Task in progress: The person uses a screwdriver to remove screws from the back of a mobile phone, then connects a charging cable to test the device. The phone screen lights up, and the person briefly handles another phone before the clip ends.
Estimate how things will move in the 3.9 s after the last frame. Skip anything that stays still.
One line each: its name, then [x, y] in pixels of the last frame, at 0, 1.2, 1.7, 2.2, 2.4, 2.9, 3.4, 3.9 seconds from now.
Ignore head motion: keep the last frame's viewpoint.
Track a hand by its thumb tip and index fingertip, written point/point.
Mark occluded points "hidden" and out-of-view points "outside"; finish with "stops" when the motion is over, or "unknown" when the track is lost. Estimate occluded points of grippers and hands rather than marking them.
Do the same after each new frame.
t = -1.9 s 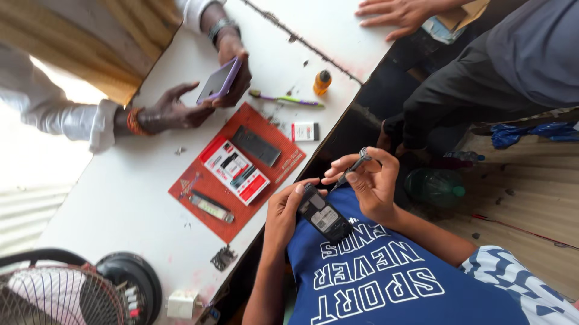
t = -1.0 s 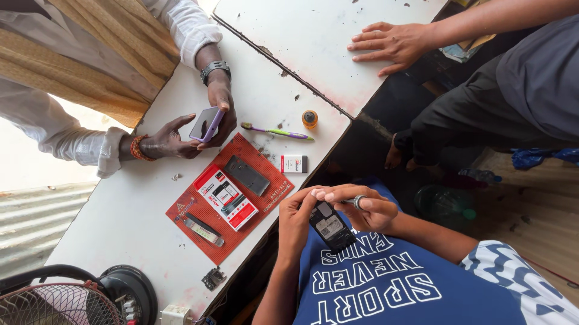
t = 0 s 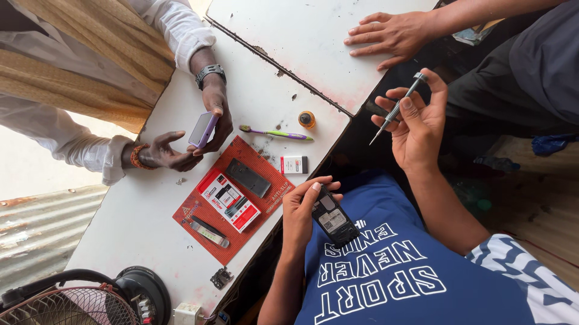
black mobile phone with open back: [333, 218] [377, 199] [394, 195] [408, 186] [411, 188] [418, 193] [425, 197] [426, 196]
grey precision screwdriver: [397, 108] [434, 106] [403, 129] [442, 147] [443, 152] [455, 166] [460, 169] [463, 169]
left hand: [317, 185]/[330, 177] [362, 167]/[375, 162] [381, 162]/[393, 157] [397, 153]/[407, 147] [399, 156]/[410, 150] [406, 169]/[417, 158] [414, 171]/[427, 159] [414, 169]/[426, 157]
right hand: [406, 98]/[425, 72] [445, 97]/[460, 72] [413, 123]/[421, 88] [437, 154]/[474, 134] [439, 161]/[474, 142] [455, 174]/[479, 162] [461, 174]/[491, 161] [454, 184]/[492, 169]

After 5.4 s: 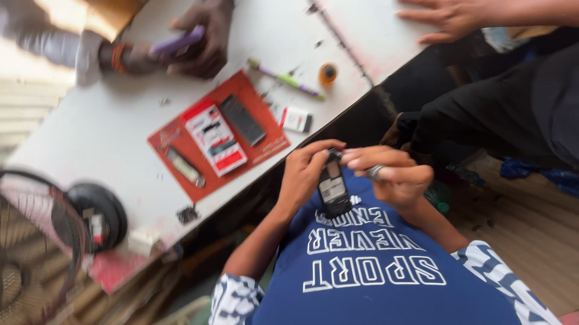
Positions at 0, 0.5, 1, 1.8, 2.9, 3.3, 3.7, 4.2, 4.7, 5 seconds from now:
black mobile phone with open back: [332, 187] [343, 171] [341, 162] [336, 159] [341, 158] [340, 155] [340, 157] [342, 158] [343, 162] [344, 166]
grey precision screwdriver: [359, 166] [384, 109] [365, 151] [361, 148] [373, 153] [372, 151] [370, 153] [371, 155] [371, 158] [380, 142]
left hand: [324, 152]/[341, 146] [331, 140]/[343, 129] [263, 123]/[258, 121] [286, 133]/[284, 128] [312, 144]/[315, 134] [311, 142]/[314, 131] [323, 144]/[325, 124] [317, 135]/[328, 128] [323, 146]/[334, 129] [337, 153]/[338, 132]
right hand: [362, 168]/[386, 161] [378, 120]/[383, 105] [352, 162]/[348, 156] [350, 161]/[349, 151] [354, 164]/[355, 156] [352, 161]/[353, 153] [353, 162]/[352, 156] [354, 164]/[353, 157] [355, 168]/[356, 160] [377, 154]/[375, 138]

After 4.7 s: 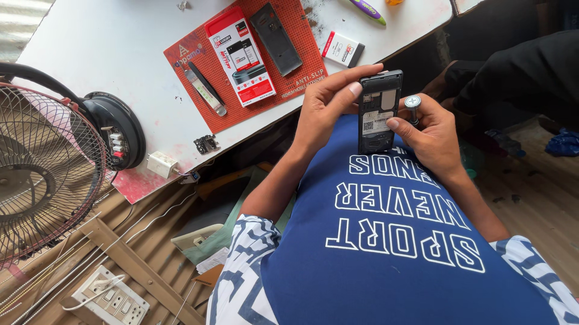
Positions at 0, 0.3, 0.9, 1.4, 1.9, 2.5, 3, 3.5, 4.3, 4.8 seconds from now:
black mobile phone with open back: [379, 112] [379, 117] [382, 128] [386, 128] [382, 127] [384, 125] [394, 120] [384, 121] [357, 117] [347, 115]
grey precision screwdriver: [413, 111] [432, 92] [436, 116] [425, 121] [414, 117] [416, 110] [428, 92] [400, 93] [358, 92] [329, 24]
left hand: [359, 89]/[377, 68] [374, 100]/[382, 72] [385, 105]/[394, 79] [390, 107]/[398, 82] [383, 100]/[393, 79] [388, 95]/[396, 74] [391, 96]/[395, 75] [378, 96]/[375, 74] [343, 99]/[336, 78] [353, 109]/[325, 82]
right hand: [391, 121]/[393, 112] [424, 108]/[426, 86] [420, 120]/[487, 125] [400, 133]/[463, 137] [402, 122]/[448, 129] [391, 117]/[439, 113] [418, 107]/[484, 91] [388, 110]/[447, 87] [350, 94]/[390, 75] [331, 33]/[332, 26]

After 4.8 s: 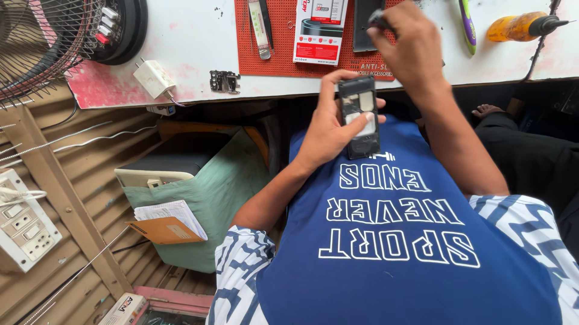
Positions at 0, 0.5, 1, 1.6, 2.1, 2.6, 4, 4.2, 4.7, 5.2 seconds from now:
black mobile phone with open back: [360, 117] [335, 94] [344, 94] [376, 88] [385, 89] [387, 96] [389, 100] [388, 100] [406, 96] [420, 107]
grey precision screwdriver: [380, 20] [368, 18] [434, 86] outside outside outside outside outside [487, 127] [468, 137]
left hand: [369, 114]/[356, 75] [343, 91]/[324, 59] [356, 88]/[348, 56] [390, 81]/[390, 54] [399, 81]/[399, 55] [400, 89]/[401, 65] [403, 95]/[404, 67] [402, 94]/[403, 66] [423, 92]/[420, 60] [437, 108]/[439, 69]
right hand: [377, 29]/[382, 23] [366, 31]/[373, 30] [402, 92]/[407, 90] outside outside outside outside outside [455, 111]/[458, 108] [438, 112]/[443, 115]

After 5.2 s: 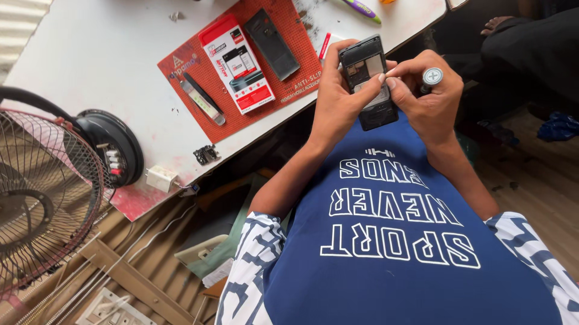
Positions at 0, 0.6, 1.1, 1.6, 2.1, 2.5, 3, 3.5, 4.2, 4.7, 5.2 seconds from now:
black mobile phone with open back: [369, 83] [372, 84] [372, 85] [373, 85] [369, 85] [354, 88] [326, 104] [326, 93] [328, 98] [329, 108] [325, 109]
grey precision screwdriver: [428, 83] [442, 76] [449, 86] [442, 87] [419, 89] [403, 92] [358, 93] [361, 86] [353, 94] [354, 101] [353, 100]
left hand: [382, 76]/[365, 45] [385, 79]/[368, 47] [385, 80]/[370, 48] [386, 80]/[371, 47] [381, 79]/[365, 48] [364, 84]/[351, 57] [333, 98]/[321, 80] [333, 86]/[324, 67] [334, 91]/[327, 73] [334, 101]/[327, 83] [331, 101]/[322, 84]
right hand: [388, 77]/[394, 77] [415, 72]/[416, 63] [435, 92]/[507, 91] [427, 91]/[491, 88] [424, 96]/[458, 94] [392, 100]/[427, 95] [353, 107]/[367, 97] [354, 92]/[371, 81] [346, 107]/[361, 97] [342, 113]/[359, 96] [342, 111]/[362, 96]

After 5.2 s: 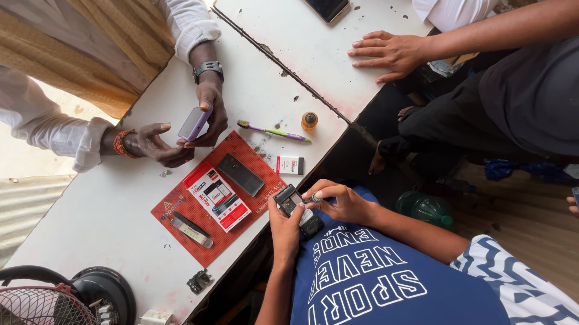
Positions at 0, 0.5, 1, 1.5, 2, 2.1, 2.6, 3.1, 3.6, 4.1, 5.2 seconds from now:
black mobile phone with open back: [299, 210] [298, 210] [298, 208] [281, 211] [249, 222] [251, 224] [250, 208] [258, 200] [263, 200] [265, 204] [259, 199]
grey precision screwdriver: [311, 199] [309, 201] [312, 186] [259, 152] [249, 158] [251, 159] [245, 174] [245, 174] [245, 174] [249, 152] [296, 171]
left hand: [301, 203]/[290, 192] [301, 202]/[290, 192] [304, 202]/[291, 192] [290, 219]/[261, 200] [250, 228]/[226, 224] [246, 228]/[220, 227] [258, 204]/[230, 201] [268, 196]/[238, 190] [271, 194]/[245, 190] [272, 199]/[247, 195] [268, 195]/[238, 188]
right hand: [310, 208]/[318, 194] [310, 209]/[315, 198] [310, 192]/[314, 178] [263, 155]/[256, 148] [256, 155]/[253, 153] [256, 154]/[255, 153] [267, 186]/[267, 180] [274, 191]/[272, 185] [275, 183]/[271, 180] [258, 153]/[252, 142] [296, 174]/[318, 154]

